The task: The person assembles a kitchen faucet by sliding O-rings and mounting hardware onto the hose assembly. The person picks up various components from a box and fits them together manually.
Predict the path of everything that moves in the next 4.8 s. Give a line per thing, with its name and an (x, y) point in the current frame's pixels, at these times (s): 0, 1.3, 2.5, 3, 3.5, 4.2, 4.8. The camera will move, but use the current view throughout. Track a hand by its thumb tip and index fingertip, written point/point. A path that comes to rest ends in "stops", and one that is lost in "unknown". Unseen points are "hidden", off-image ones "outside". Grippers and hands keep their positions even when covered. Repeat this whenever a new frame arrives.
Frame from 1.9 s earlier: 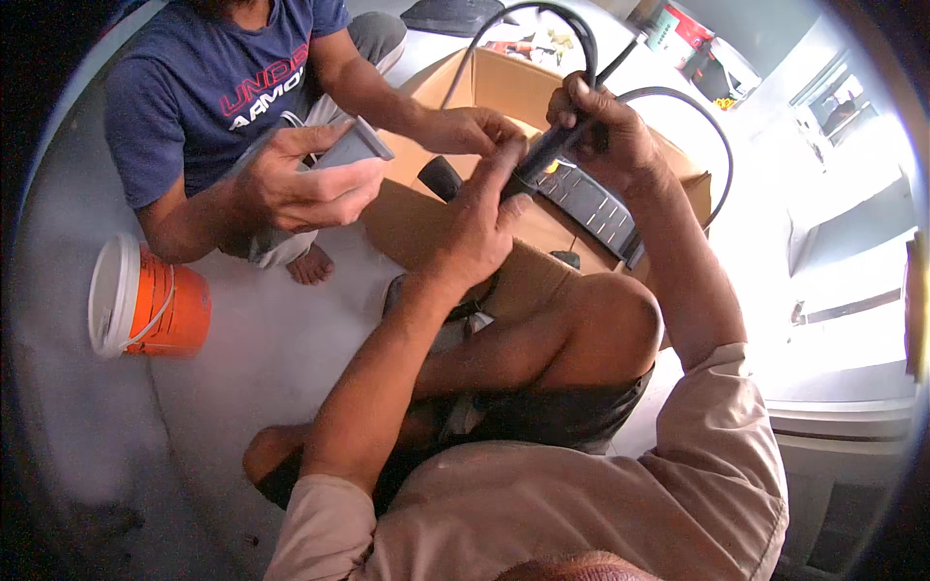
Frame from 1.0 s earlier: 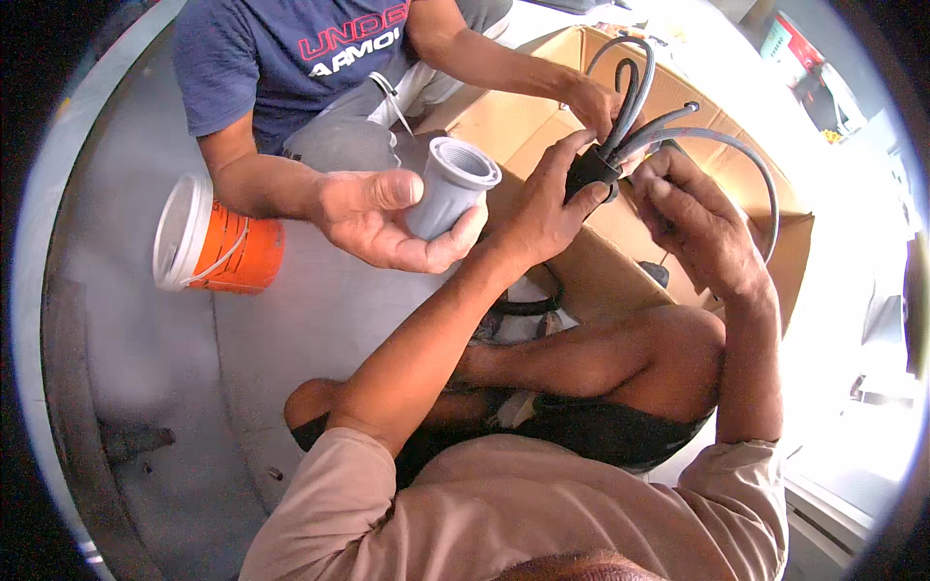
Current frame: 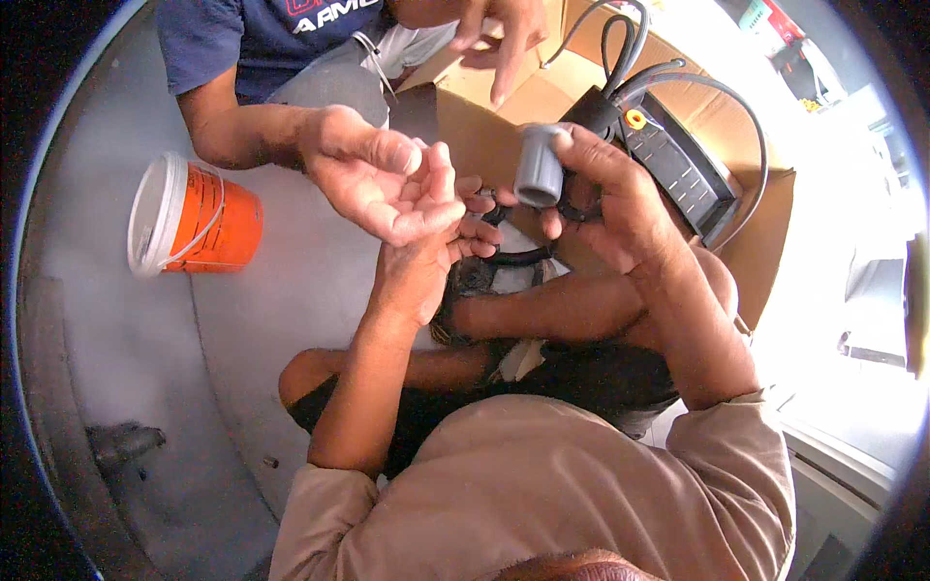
gray plastic mounting nut: (541, 164) (423, 234) hidden (461, 232) hidden hidden hidden
left hand: (452, 190)/(478, 182) (412, 231)/(419, 224) (464, 196)/(462, 187) (496, 236)/(489, 217) (478, 313)/(477, 285) (273, 315)/(270, 329) (266, 448)/(271, 457)
right hand: (562, 137)/(520, 140) (449, 228)/(440, 237) (658, 166)/(654, 165) (727, 146)/(721, 123) (655, 223)/(641, 213) (592, 261)/(588, 240) (510, 298)/(502, 287)

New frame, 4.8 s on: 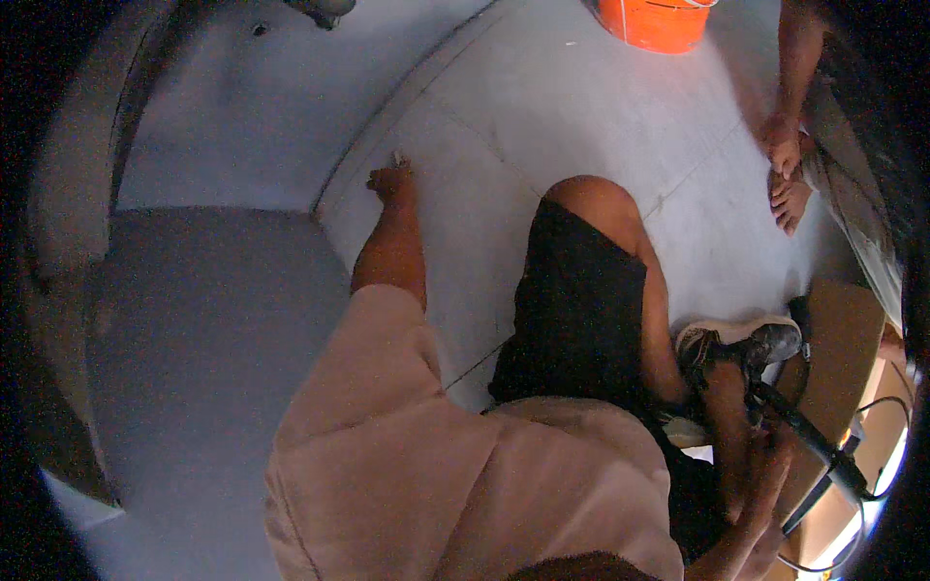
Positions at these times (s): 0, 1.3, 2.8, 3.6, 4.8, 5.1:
gray plastic mounting nut: hidden (777, 331) (810, 465) (809, 471) (836, 451) (847, 473)
threaded metal tube: (397, 160) (812, 290) (839, 485) (836, 466) (858, 448) (862, 469)
left hand: (405, 158)/(396, 168) (792, 260)/(800, 259) (831, 451)/(851, 435) (834, 436)/(848, 415) (863, 421)/(865, 408) (868, 442)/(869, 430)
right hand: (767, 423)/(768, 406) (758, 346)/(782, 333) (804, 485)/(812, 467) (808, 489)/(812, 462) (840, 493)/(858, 477) (840, 502)/(850, 483)

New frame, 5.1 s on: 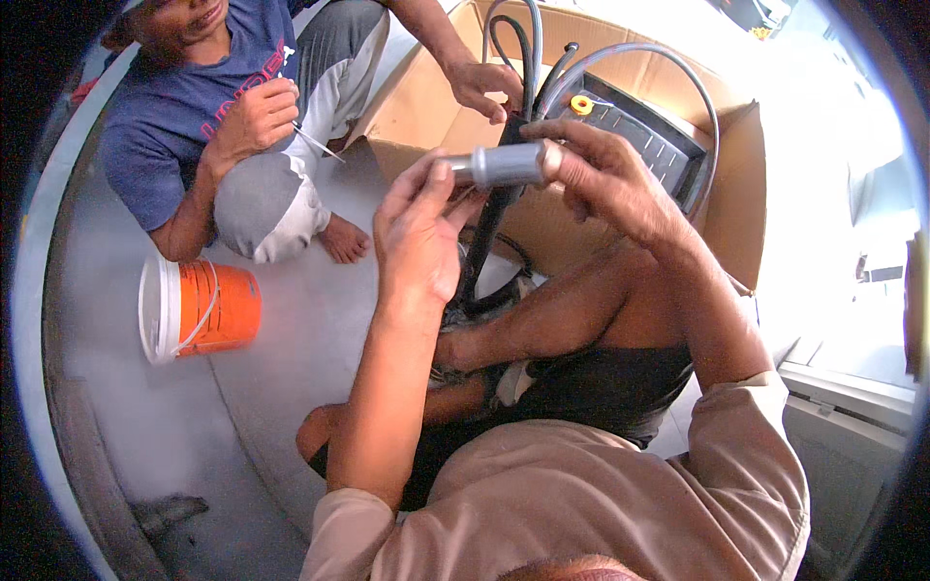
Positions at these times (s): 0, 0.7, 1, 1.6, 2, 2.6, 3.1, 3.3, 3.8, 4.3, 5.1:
black faucet with hoses: (513, 137) (525, 145) (529, 136) (515, 183) (509, 183) (512, 131) (509, 123) stops
gray plastic mounting nut: (509, 164) (572, 76) (613, 66) (589, 193) (577, 179) (595, 117) (574, 121) (570, 124) (553, 140) (531, 178) (553, 225)
threaded metal tube: (458, 168) (553, 117) (595, 104) (612, 237) (581, 209) (561, 138) (540, 141) (527, 148) (515, 160) (492, 197) (493, 149)
black gasket ring: hidden (607, 102) (637, 95) hidden hidden (633, 144) (618, 148) hidden hidden hidden hidden
left hand: (443, 163)/(452, 151) (560, 151)/(517, 107) (561, 148)/(520, 101) (528, 201)/(523, 144) (525, 200)/(517, 142) (508, 149)/(487, 90) (553, 159)/(526, 137) (529, 149)/(516, 145) (503, 158)/(493, 165) (476, 174)/(483, 190) (477, 149)/(504, 153)
right hand: (548, 157)/(540, 134) (566, 63)/(568, 55) (612, 47)/(596, 40) (576, 185)/(542, 145) (585, 156)/(557, 148) (606, 90)/(600, 122) (589, 95)/(580, 117) (587, 115)/(570, 95) (573, 131)/(552, 128) (544, 170)/(539, 157) (543, 176)/(547, 185)

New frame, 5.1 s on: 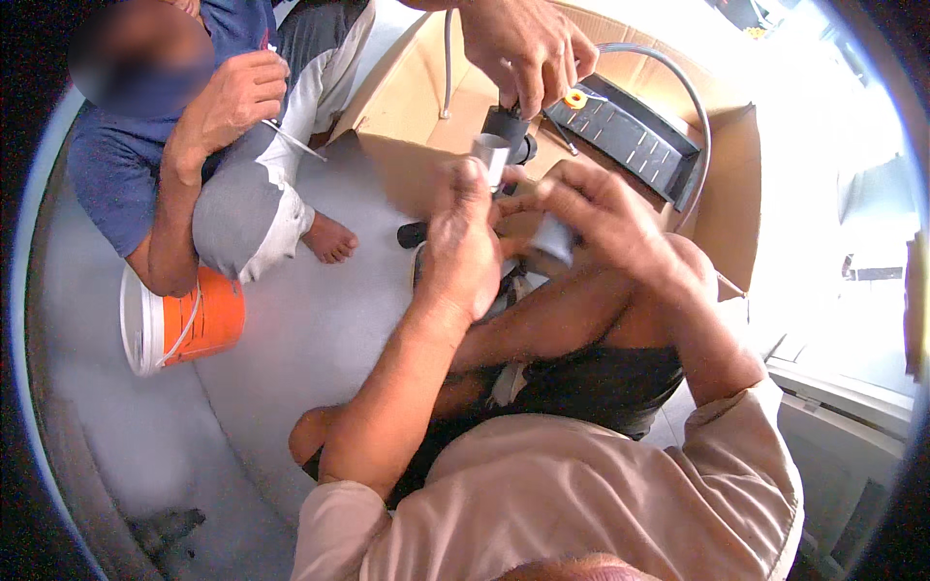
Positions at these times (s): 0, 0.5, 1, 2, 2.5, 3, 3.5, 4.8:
black faucet with hoses: (507, 131) (507, 131) (494, 149) (504, 133) (503, 129) (511, 127) stops
gray plastic mounting nut: (552, 241) (609, 195) (666, 179) (522, 265) (494, 290) (484, 260) (486, 255) (478, 257)
threaded metal tube: (488, 158) (607, 143) (646, 136) (517, 232) (489, 260) (490, 239) (489, 235) (481, 237)
black gasket ring: hidden (644, 243) (694, 217) (606, 223) hidden hidden hidden hidden
left hand: (473, 160)/(499, 161) (506, 142)/(497, 138) (500, 118)/(480, 85) (497, 207)/(514, 212) (475, 244)/(474, 236) (484, 215)/(476, 207) stops
right hand: (543, 189)/(544, 196) (637, 135)/(604, 145) (668, 128)/(650, 144) (559, 178)/(558, 177) (539, 99)/(549, 125) (514, 91)/(538, 104) (504, 83)/(528, 98) (498, 81)/(532, 96)

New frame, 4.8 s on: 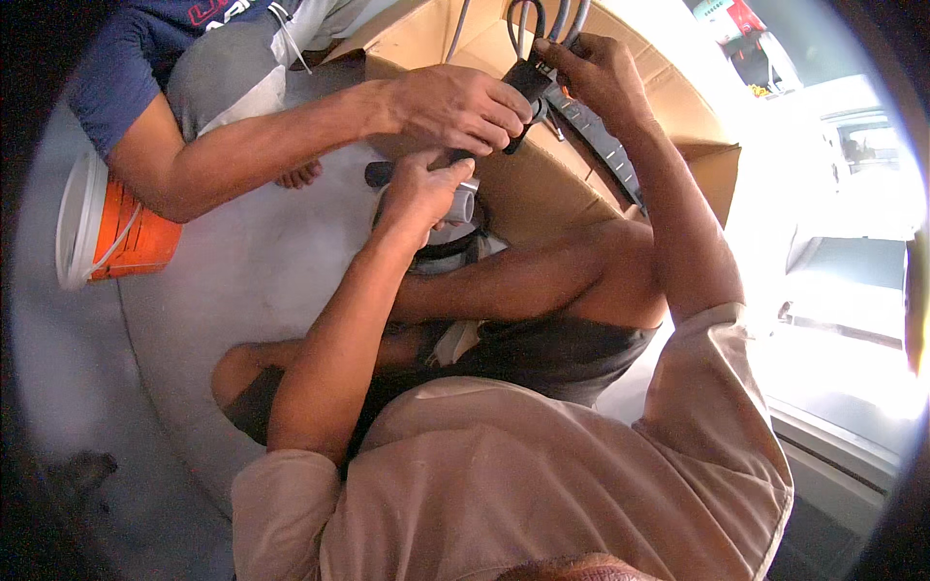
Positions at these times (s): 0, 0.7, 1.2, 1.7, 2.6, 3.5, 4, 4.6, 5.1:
black faucet with hoses: (526, 84) (517, 94) (494, 106) (494, 106) (507, 91) (457, 103) (445, 106) stops
gray plastic mounting nut: (459, 203) (459, 209) (492, 264) (438, 224) (444, 201) (412, 214) (404, 215) (402, 218) (418, 207)
threaded metal tube: (468, 184) (464, 181) (529, 254) (459, 202) (459, 180) (424, 191) (418, 194) (415, 195) (431, 183)
black gasket ring: hidden (645, 106) (549, 231) (477, 184) hidden (442, 180) (436, 178) (432, 182) (447, 166)
left hand: (476, 162)/(467, 160) (459, 167)/(446, 161) (518, 211)/(539, 218) (453, 171)/(458, 175) (449, 157)/(448, 157) (422, 170)/(422, 172) (416, 171)/(415, 170) (414, 171)/(411, 172) (430, 158)/(427, 157)
right hand: (541, 45)/(561, 70) (615, 118)/(617, 93) (563, 243)/(532, 144) (591, 119)/(588, 112) (544, 55)/(552, 60) (510, 67)/(514, 61) (502, 18)/(500, 22) (485, 25)/(484, 34) (484, 36)/(476, 35)

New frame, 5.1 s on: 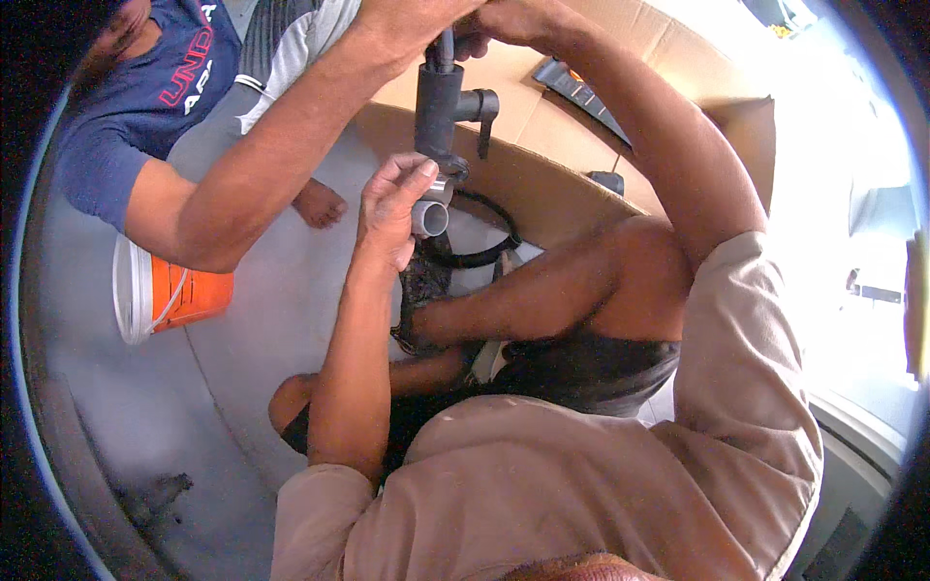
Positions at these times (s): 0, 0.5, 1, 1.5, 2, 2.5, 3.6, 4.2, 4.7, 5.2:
black faucet with hoses: (437, 109) (440, 111) (435, 106) (442, 110) (438, 104) (432, 73) (488, 58) (513, 58) (526, 58) (528, 41)
gray plastic mounting nut: (429, 218) (431, 217) (435, 219) (440, 222) (446, 211) (456, 212) (454, 211) (457, 211) (464, 211) (456, 207)
threaded metal tube: (437, 190) (440, 190) (443, 192) (447, 195) (446, 188) (459, 189) (462, 186) (465, 189) (474, 188) (464, 187)
black gasket ring: (452, 168) (451, 167) (453, 170) (458, 173) (444, 165) (463, 169) (462, 166) (470, 169) (473, 170) (461, 168)
left hand: (429, 165)/(429, 164) (432, 166)/(431, 161) (436, 167)/(437, 168) (441, 173)/(443, 169) (442, 167)/(436, 163) (453, 173)/(444, 163) (460, 169)/(450, 150) (469, 169)/(455, 145) (473, 170)/(460, 146) (471, 163)/(461, 161)
right hand: (440, 24)/(433, 25) (450, 23)/(444, 29) (450, 14)/(445, 8) (453, 11)/(440, 9) (437, 14)/(439, 23) outside (493, 1)/outside (522, 12)/(522, 6) outside outside

